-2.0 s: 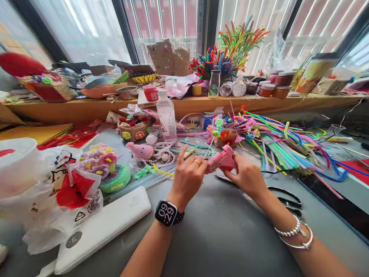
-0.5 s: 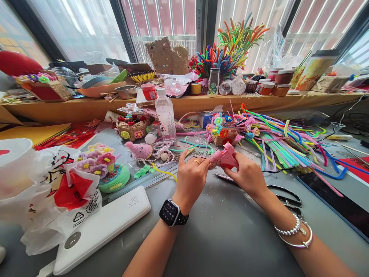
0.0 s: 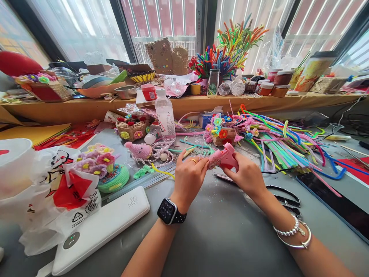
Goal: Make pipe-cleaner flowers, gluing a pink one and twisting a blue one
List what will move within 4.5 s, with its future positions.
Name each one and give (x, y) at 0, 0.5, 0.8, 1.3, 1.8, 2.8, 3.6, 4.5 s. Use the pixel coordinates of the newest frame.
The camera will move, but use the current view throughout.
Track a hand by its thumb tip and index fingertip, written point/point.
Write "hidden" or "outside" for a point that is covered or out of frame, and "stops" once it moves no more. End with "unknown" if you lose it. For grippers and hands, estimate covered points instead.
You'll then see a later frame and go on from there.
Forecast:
left hand: (208, 163)/(210, 161) (210, 164)/(212, 159) (216, 168)/(214, 157) (213, 167)/(217, 157) (214, 167)/(214, 156) (210, 164)/(213, 158) (207, 163)/(209, 160) (210, 161)/(212, 159)

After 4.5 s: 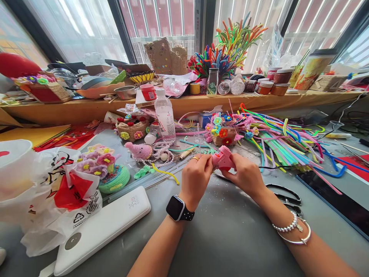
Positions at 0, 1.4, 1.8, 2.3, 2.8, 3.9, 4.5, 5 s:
left hand: (210, 161)/(212, 158) (211, 162)/(215, 158) (211, 163)/(216, 155) (210, 163)/(213, 156) (204, 166)/(209, 162) (202, 166)/(207, 165) (208, 165)/(210, 161) (208, 167)/(209, 165)

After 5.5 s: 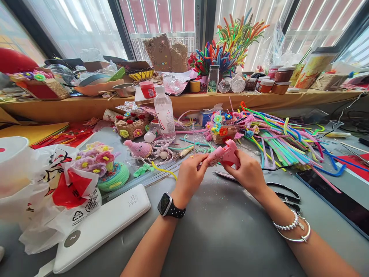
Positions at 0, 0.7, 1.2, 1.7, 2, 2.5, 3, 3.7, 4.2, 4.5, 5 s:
left hand: (209, 160)/(213, 156) (208, 161)/(211, 155) (209, 163)/(208, 162) (208, 162)/(211, 156) (209, 163)/(210, 158) (207, 165)/(210, 163) (211, 167)/(210, 168) (207, 165)/(209, 167) (206, 167)/(209, 169) (211, 168)/(211, 172) (205, 163)/(207, 166)

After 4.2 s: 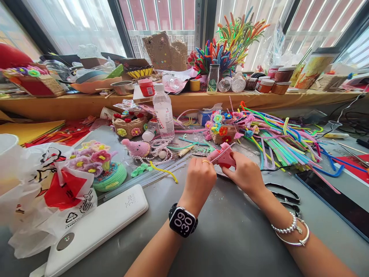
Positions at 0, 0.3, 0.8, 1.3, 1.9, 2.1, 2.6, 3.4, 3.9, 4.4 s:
pink hot glue gun: (223, 156) (222, 157) (224, 155) (234, 146) (238, 142) (238, 141) (238, 140) (240, 141) stops
small lilac-pink pipe-cleaner flower: hidden hidden hidden (175, 157) (185, 150) (190, 152) (197, 153) (201, 154) stops
left hand: (206, 167)/(208, 169) (210, 168)/(211, 172) (204, 163)/(207, 166) (176, 146)/(174, 140) (183, 151)/(182, 143) (187, 152)/(185, 145) (193, 152)/(190, 148) (196, 156)/(192, 148) stops
right hand: (224, 165)/(228, 159) (224, 166)/(228, 162) (224, 165)/(228, 159) (229, 156)/(235, 157) (233, 152)/(243, 159) (234, 152)/(243, 159) (235, 151)/(241, 157) (235, 152)/(243, 157) (235, 152)/(244, 158) (232, 154)/(241, 156)

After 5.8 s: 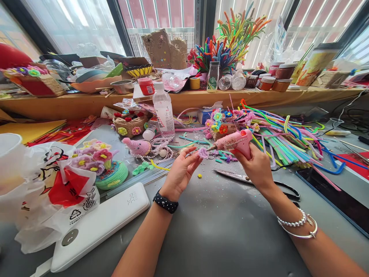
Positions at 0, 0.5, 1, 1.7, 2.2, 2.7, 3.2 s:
pink hot glue gun: (238, 140) (241, 139) (241, 137) (242, 141) (241, 139) (240, 140) (248, 144)
right hand: (232, 150)/(241, 155) (231, 152)/(243, 152) (238, 150)/(245, 154) (229, 154)/(243, 152) (235, 150)/(244, 155) (231, 151)/(242, 155) (236, 152)/(232, 142)

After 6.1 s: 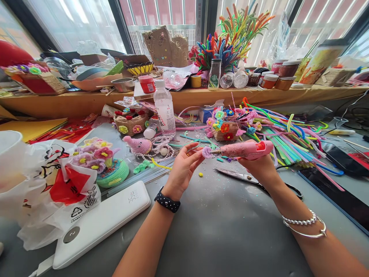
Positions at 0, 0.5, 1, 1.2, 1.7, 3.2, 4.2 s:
pink hot glue gun: (247, 149) (246, 149) (246, 149) (246, 149) (245, 149) hidden (245, 139)
small lilac-pink pipe-cleaner flower: (207, 152) (207, 152) (207, 152) (207, 152) (207, 153) (201, 147) (197, 147)
left hand: (203, 152)/(198, 144) (203, 152)/(198, 144) (203, 152)/(198, 144) (203, 152)/(198, 144) (203, 152)/(198, 144) (196, 146)/(190, 140) (192, 146)/(186, 144)

